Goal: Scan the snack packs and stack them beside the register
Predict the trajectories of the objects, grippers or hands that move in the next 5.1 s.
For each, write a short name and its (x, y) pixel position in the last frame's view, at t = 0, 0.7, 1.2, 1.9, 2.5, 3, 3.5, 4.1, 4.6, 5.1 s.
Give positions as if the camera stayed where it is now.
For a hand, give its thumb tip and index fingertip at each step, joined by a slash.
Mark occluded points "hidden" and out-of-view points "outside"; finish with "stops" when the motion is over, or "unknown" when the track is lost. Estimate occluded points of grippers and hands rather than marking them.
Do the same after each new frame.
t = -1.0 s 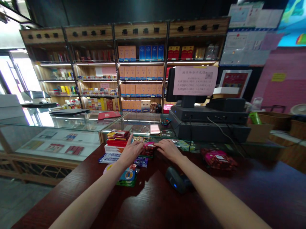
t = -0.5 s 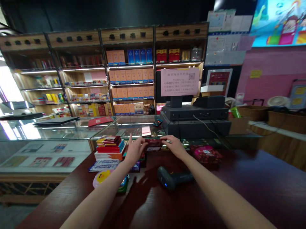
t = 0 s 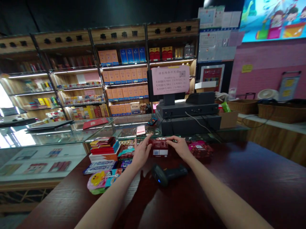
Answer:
pink and maroon snack pack: (160, 147) (154, 149) (149, 149) (142, 147) (139, 147) (138, 147) (138, 147) (142, 148) (155, 150) (157, 151)
left hand: (150, 145)/(152, 135) (150, 157)/(149, 140) (146, 158)/(144, 142) (139, 156)/(136, 141) (136, 157)/(132, 142) (135, 156)/(132, 142) (135, 156)/(131, 142) (139, 156)/(135, 142) (150, 158)/(147, 144) (150, 158)/(148, 143)
right hand: (167, 141)/(165, 141) (161, 140)/(160, 140) (164, 145)/(162, 139) (176, 181)/(166, 166) (169, 177)/(161, 164) (169, 179)/(162, 167) (171, 182)/(163, 168) (167, 169)/(163, 159) (167, 152)/(167, 145) (165, 152)/(167, 155)

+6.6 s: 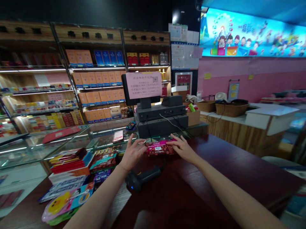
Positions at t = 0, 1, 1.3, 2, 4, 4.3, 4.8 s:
pink and maroon snack pack: (159, 149) (173, 142) stops
teal and maroon snack pack: (104, 162) (104, 162) (104, 162) (104, 162) (104, 162) (104, 162) (111, 162)
left hand: (146, 151)/(146, 152) (164, 142)/(165, 144) (164, 143)/(165, 145) (161, 144)/(164, 144) (86, 171)/(95, 164) (87, 170)/(95, 166) (95, 170)/(98, 170)
right hand: (173, 146)/(166, 144) (181, 136)/(176, 138) (181, 137)/(176, 139) (180, 138)/(177, 137) (113, 158)/(112, 159) (111, 159)/(112, 164) (128, 163)/(119, 161)

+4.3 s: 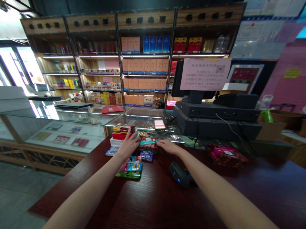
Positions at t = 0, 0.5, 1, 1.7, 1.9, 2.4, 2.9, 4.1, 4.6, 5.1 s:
teal and maroon snack pack: (148, 142) (153, 146) (165, 145) (182, 149) (182, 150) (179, 148) (178, 149) (163, 140) stops
black handheld barcode scanner: (182, 176) (182, 176) (182, 176) (182, 176) (182, 176) (182, 176) (182, 176) (180, 175) (185, 160) (187, 160)
left hand: (136, 145)/(142, 144) (143, 147)/(146, 148) (154, 143)/(155, 146) (171, 146)/(171, 142) (170, 146)/(171, 139) (172, 155)/(172, 136) (171, 156)/(173, 139) (158, 148)/(159, 134) stops
right hand: (156, 143)/(156, 148) (170, 153)/(161, 148) (176, 147)/(172, 146) (197, 148)/(194, 150) (196, 146)/(194, 150) (193, 145)/(190, 148) (190, 147)/(188, 149) (195, 185)/(184, 168) (197, 170)/(188, 155) (197, 171)/(189, 158)

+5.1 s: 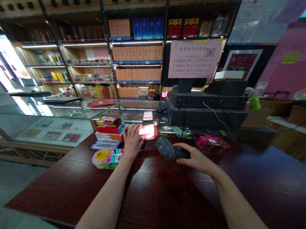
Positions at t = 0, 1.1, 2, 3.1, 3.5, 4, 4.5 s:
teal and maroon snack pack: (147, 132) (151, 132) (163, 137) (163, 136) (168, 137) (179, 140) (199, 140)
black handheld barcode scanner: (170, 150) (167, 160) stops
left hand: (141, 139)/(141, 125) (144, 139)/(144, 125) (153, 143)/(157, 129) (150, 138)/(148, 127) (152, 137)/(154, 138) (162, 137)/(164, 140) (181, 137)/(183, 139)
right hand: (177, 160)/(171, 148) (173, 160)/(169, 150) (171, 141)/(172, 140) (175, 137)/(175, 138) (181, 138)/(177, 136) (194, 142)/(188, 140) (208, 155)/(205, 138)

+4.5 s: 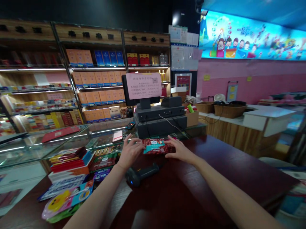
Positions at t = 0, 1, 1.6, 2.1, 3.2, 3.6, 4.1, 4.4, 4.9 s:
teal and maroon snack pack: (156, 146) (171, 139) (170, 140) (171, 141) (168, 142) stops
green and maroon snack pack: (105, 160) (105, 160) (105, 160) (105, 160) (105, 160) (105, 160) (105, 160) (104, 162) (113, 161)
left hand: (143, 148)/(145, 150) (163, 142)/(166, 143) (162, 143)/(165, 144) (160, 145)/(164, 143) (113, 162)/(115, 154) (102, 166)/(103, 159) (101, 167)/(102, 163) (103, 167)/(103, 164) (109, 167)/(110, 162)
right hand: (166, 157)/(163, 143) (180, 147)/(176, 137) (179, 148)/(175, 138) (178, 150)/(174, 137) (139, 161)/(135, 148) (125, 163)/(121, 154) unknown

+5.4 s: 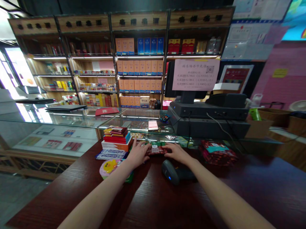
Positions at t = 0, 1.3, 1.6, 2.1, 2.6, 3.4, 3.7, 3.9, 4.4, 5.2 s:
green and maroon snack pack: (156, 149) (163, 148) (165, 148) (169, 147) (167, 149) (163, 147) (160, 144) (159, 145) (155, 144) (153, 142)
left hand: (149, 157)/(152, 146) (153, 148)/(155, 139) (154, 148)/(158, 141) (162, 158)/(162, 140) (159, 157)/(158, 138) (155, 154)/(155, 138) (153, 154)/(153, 137) (152, 154)/(153, 137) (149, 153)/(149, 137) (146, 151)/(147, 135)
right hand: (165, 155)/(161, 147) (173, 145)/(174, 151) (174, 143)/(173, 148) (179, 142)/(176, 142) (175, 143)/(173, 144) (177, 143)/(174, 141) (186, 149)/(183, 147) (189, 153)/(186, 150) (186, 185)/(176, 165) (182, 180)/(176, 166)

